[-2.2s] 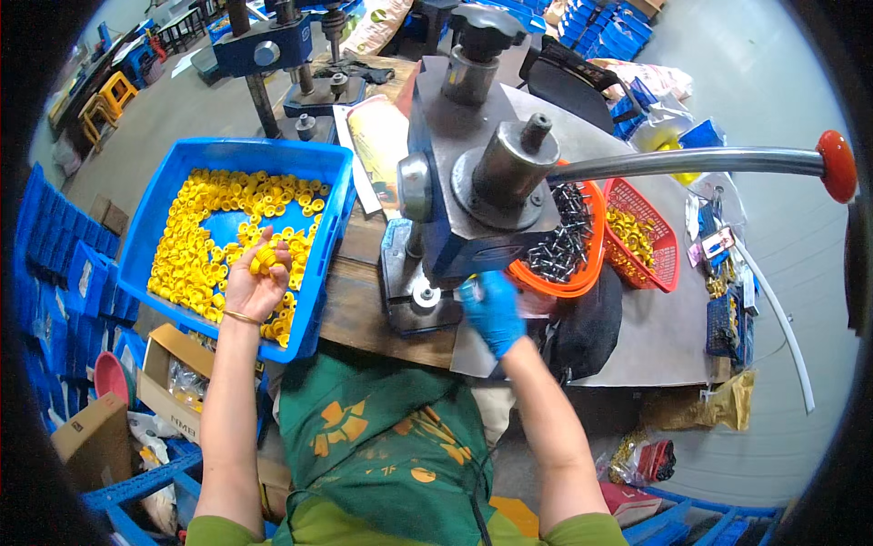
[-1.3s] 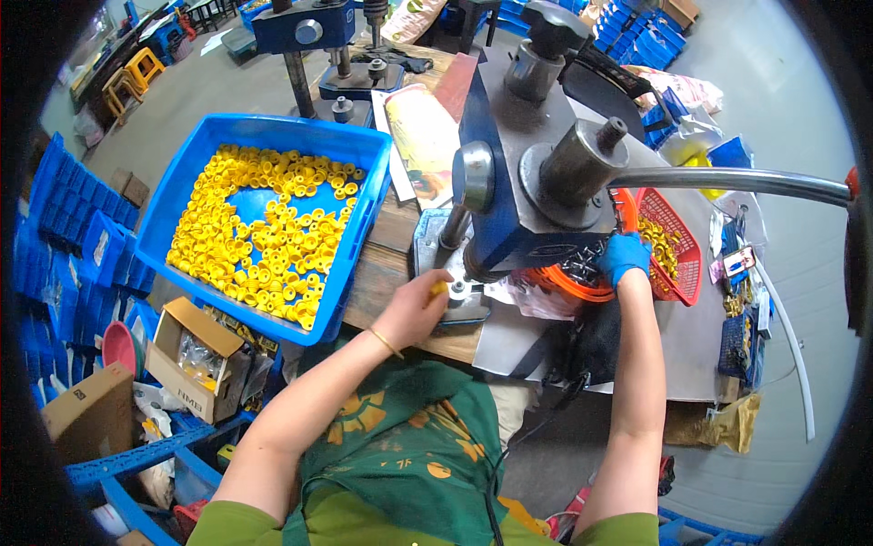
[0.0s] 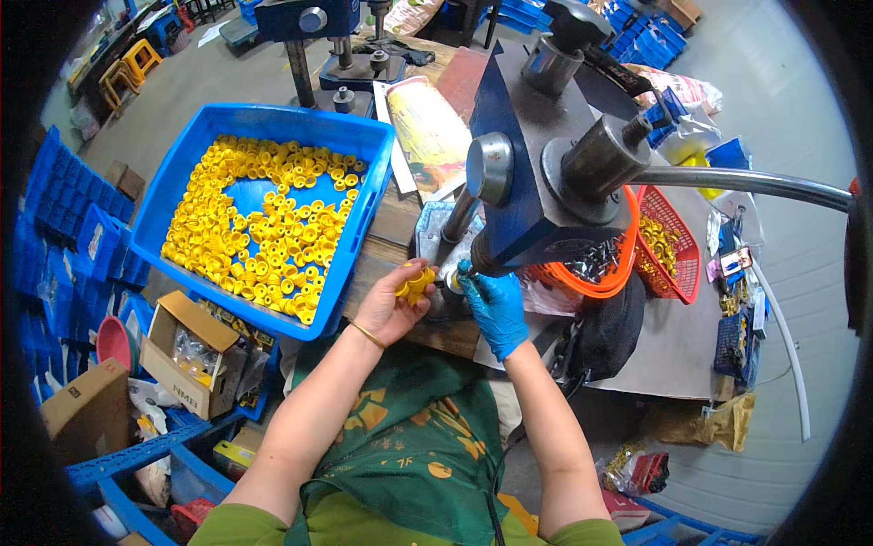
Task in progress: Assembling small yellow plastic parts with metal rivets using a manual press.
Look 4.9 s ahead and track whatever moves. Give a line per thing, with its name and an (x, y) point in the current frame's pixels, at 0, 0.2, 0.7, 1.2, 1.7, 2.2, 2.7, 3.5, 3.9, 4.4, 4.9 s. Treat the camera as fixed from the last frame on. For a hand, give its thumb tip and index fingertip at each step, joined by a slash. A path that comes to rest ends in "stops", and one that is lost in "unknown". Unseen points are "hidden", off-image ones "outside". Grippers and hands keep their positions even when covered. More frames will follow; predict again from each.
metal press lever with red knob: (750, 180) (750, 180) (615, 326) (749, 182) (749, 182) (749, 182) (738, 167) (747, 183) stops
yellow plastic cap: (457, 280) (457, 280) (457, 280) (457, 280) (513, 278) (463, 276) (458, 277) (458, 277) (459, 279) (672, 239) hidden
metal rivet: (464, 272) (465, 279) (465, 279) (465, 279) (514, 278) (460, 279) (456, 281) (456, 281) hidden hidden hidden
yellow plastic cap: hidden hidden hidden hidden hidden hidden hidden hidden (439, 267) (467, 281) (461, 281)
left hand: (416, 265)/(424, 262) (418, 271)/(420, 262) (425, 272)/(428, 264) (435, 270)/(437, 266) (457, 281)/(460, 272) (426, 270)/(438, 274) (415, 265)/(428, 260) (435, 272)/(437, 267) (442, 273)/(439, 268) (468, 294)/(446, 289) (411, 263)/(418, 264)
right hand: (466, 285)/(471, 278) (529, 269)/(527, 260) (595, 404)/(611, 330) (500, 293)/(502, 280) (499, 283)/(513, 269) (458, 288)/(462, 260) (760, 237)/(746, 192) (565, 277)/(556, 260) (457, 290)/(462, 278) (665, 238)/(677, 232) (578, 235)/(583, 230)

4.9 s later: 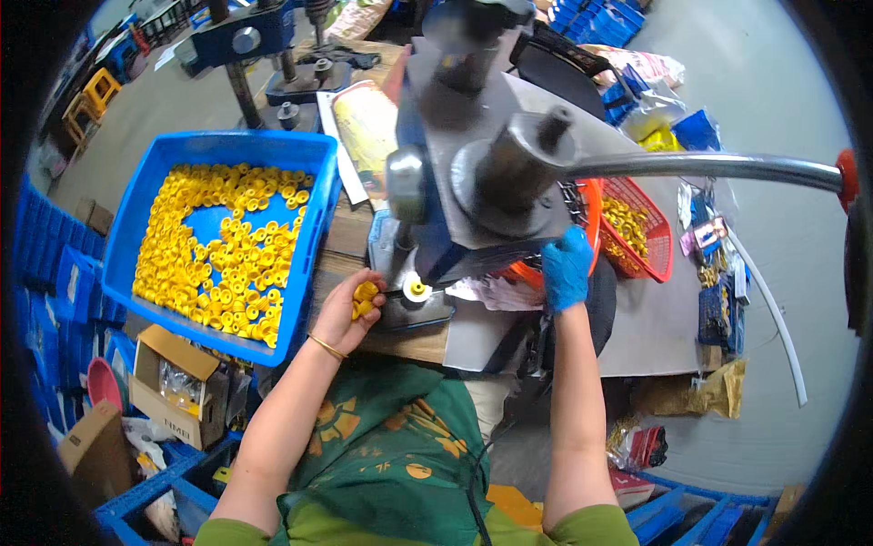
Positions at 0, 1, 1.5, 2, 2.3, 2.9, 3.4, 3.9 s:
metal press lever with red knob: (716, 165) (728, 160) (646, 319) (720, 159) (720, 159) (720, 159) (670, 290) (700, 151)
handful of yellow plastic caps: (364, 299) (385, 300) (389, 306) (380, 289) (406, 290) (380, 291) (400, 304) (381, 292)
yellow plastic cap: (417, 289) (417, 289) (417, 289) (416, 287) (450, 291) (427, 283) stops
yellow plastic cap: hidden hidden hidden (393, 285) (420, 287) (417, 290) stops
left hand: (368, 275)/(376, 275) (399, 301)/(401, 286) (392, 286)/(399, 279) (403, 294)/(399, 283) (423, 298)/(418, 280) (399, 298)/(391, 280) (414, 311)/(413, 277) (407, 290)/(407, 279)
right hand: (538, 228)/(543, 222) (787, 229)/(771, 171) (654, 412)/(676, 301) (429, 297)/(430, 280) (443, 298)/(455, 280) (436, 294)/(438, 273) (744, 372)/(741, 285) (706, 271)/(688, 233)

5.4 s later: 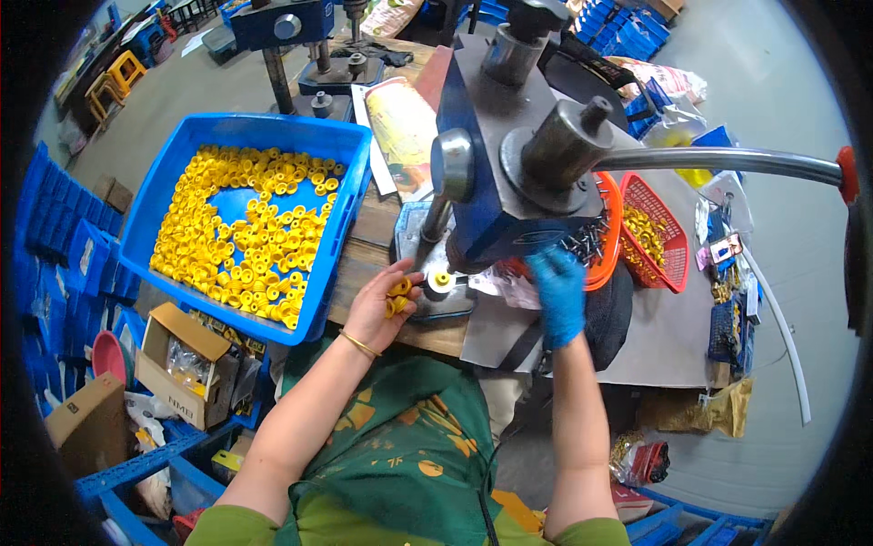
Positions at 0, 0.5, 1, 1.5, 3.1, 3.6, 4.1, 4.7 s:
metal press lever with red knob: (730, 160) (730, 160) (712, 278) (724, 205) (732, 160) (721, 281) (732, 202) (728, 165)
handful of yellow plastic caps: (398, 296) (399, 298) (408, 297) (409, 292) (410, 282) (425, 284) (408, 290) (428, 278)
yellow plastic cap: (442, 278) (442, 278) (442, 278) (442, 278) (451, 275) (457, 276) (457, 276) (618, 219)
metal rivet: hidden (450, 271) (451, 278) (451, 278) (451, 278) (451, 278) (451, 278) (624, 232)
left hand: (401, 275)/(413, 263) (404, 282)/(414, 265) (415, 288)/(424, 271) (411, 275)/(418, 267) (428, 290)/(422, 271) (437, 287)/(436, 274) (424, 271)/(425, 263) (444, 288)/(437, 269)
right hand: (532, 251)/(529, 247) (452, 284)/(454, 270) (788, 370)/(803, 295) (762, 291)/(752, 265) (447, 287)/(454, 270) (747, 333)/(751, 289) (782, 285)/(765, 238) (603, 231)/(613, 218)

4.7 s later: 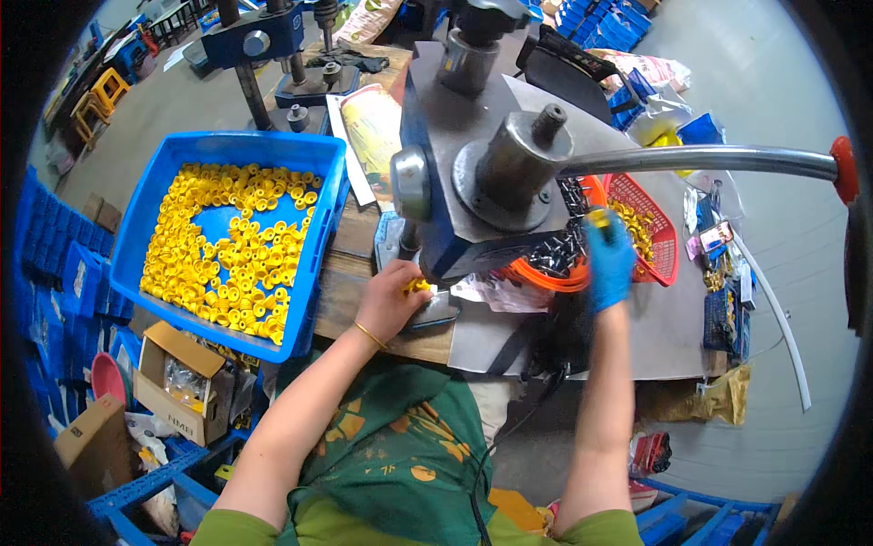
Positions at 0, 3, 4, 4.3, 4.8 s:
metal press lever with red knob: (709, 158) (709, 158) (709, 158) (685, 284) (724, 200)
handful of yellow plastic caps: (411, 287) (413, 291) (375, 311) (392, 313) (401, 304)
left hand: (427, 296)/(420, 278) (429, 288)/(425, 282) (376, 280)/(381, 269) (397, 283)/(401, 270) (395, 277)/(407, 271)
right hand: (587, 229)/(597, 216) (449, 289)/(458, 275) (603, 221)/(605, 184) (788, 343)/(780, 262) (822, 277)/(806, 203)

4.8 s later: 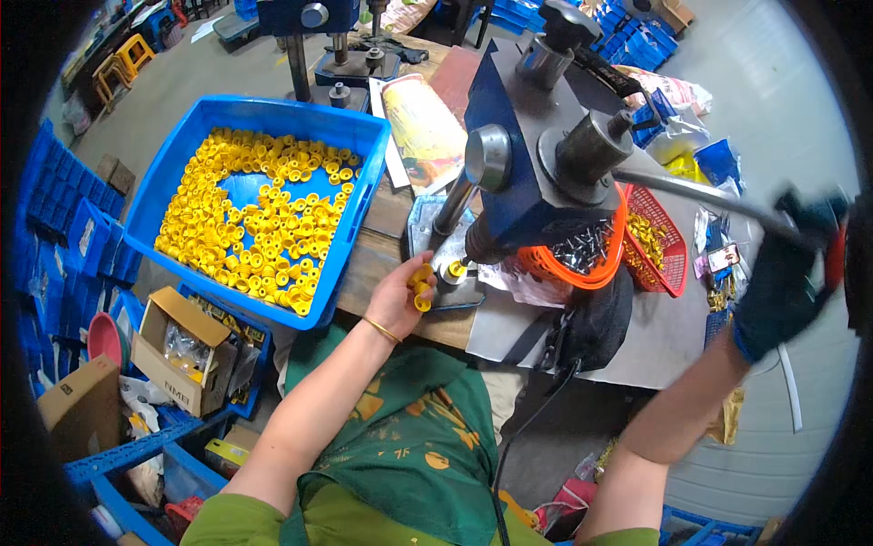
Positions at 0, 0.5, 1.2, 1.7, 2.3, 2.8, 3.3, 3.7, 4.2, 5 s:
metal press lever with red knob: (730, 203) (728, 165) (728, 165) (728, 165) (728, 165) (590, 298) (736, 171) (736, 171) (736, 171) (600, 300)
handful of yellow plastic caps: (420, 287) (422, 271) (398, 287) (407, 290) (390, 301) (413, 294) (406, 281) (399, 282) (391, 283) (407, 267)
yellow plastic cap: hidden (440, 267) (445, 273) (445, 273) (445, 273) (445, 273) (450, 274) (481, 277) (456, 268) (451, 269)
left hand: (417, 260)/(427, 256) (444, 265)/(441, 265) (393, 265)/(402, 255) (410, 270)/(416, 259) (398, 269)/(405, 262) (419, 263)/(428, 264) (432, 270)/(434, 265) (450, 276)/(444, 257) (397, 270)/(400, 256) (401, 253)/(410, 251)
right hand: (813, 274)/(799, 209) (490, 265)/(500, 243) (600, 211)/(605, 209) (471, 274)/(472, 268) (594, 242)/(596, 226) (587, 366)/(608, 301) (459, 284)/(460, 264) (470, 282)/(478, 264) (450, 279)/(455, 257) (591, 368)/(613, 304)

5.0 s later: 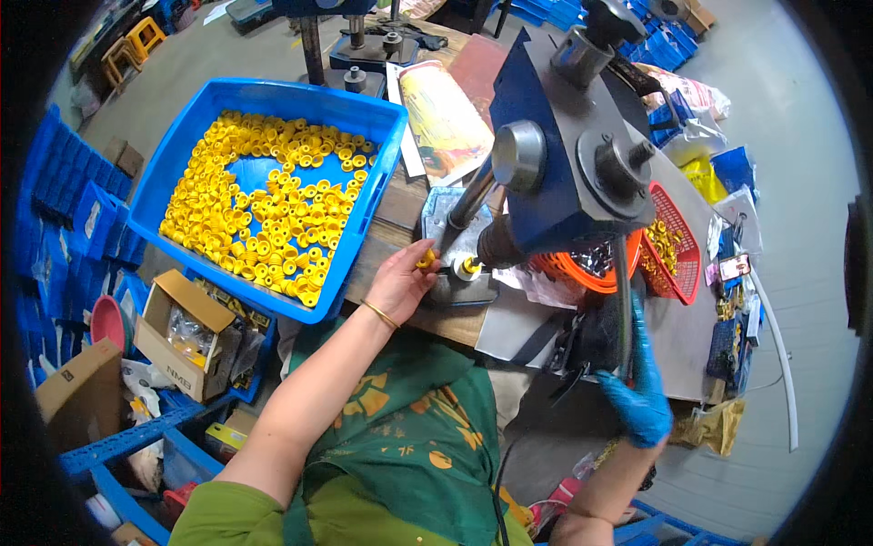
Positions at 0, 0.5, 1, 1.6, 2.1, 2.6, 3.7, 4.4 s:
metal press lever with red knob: (623, 311) (768, 191) (768, 191) (768, 191) (768, 191) (768, 191) (629, 318) (766, 197)
yellow plastic cap: (471, 265) (476, 266) (683, 233) hidden hidden hidden hidden hidden
left hand: (420, 245)/(429, 243) (447, 263)/(448, 253) (475, 279)/(453, 280) (449, 270)/(445, 251) (436, 272)/(431, 256) (435, 272)/(431, 255) (449, 271)/(450, 260) (448, 270)/(449, 255)
right hand: (607, 379)/(635, 316) (475, 280)/(480, 267) (673, 235)/(681, 231) (627, 234)/(632, 238) (494, 275)/(503, 272) (487, 273)/(493, 254) (628, 405)/(648, 336) (473, 278)/(480, 259)

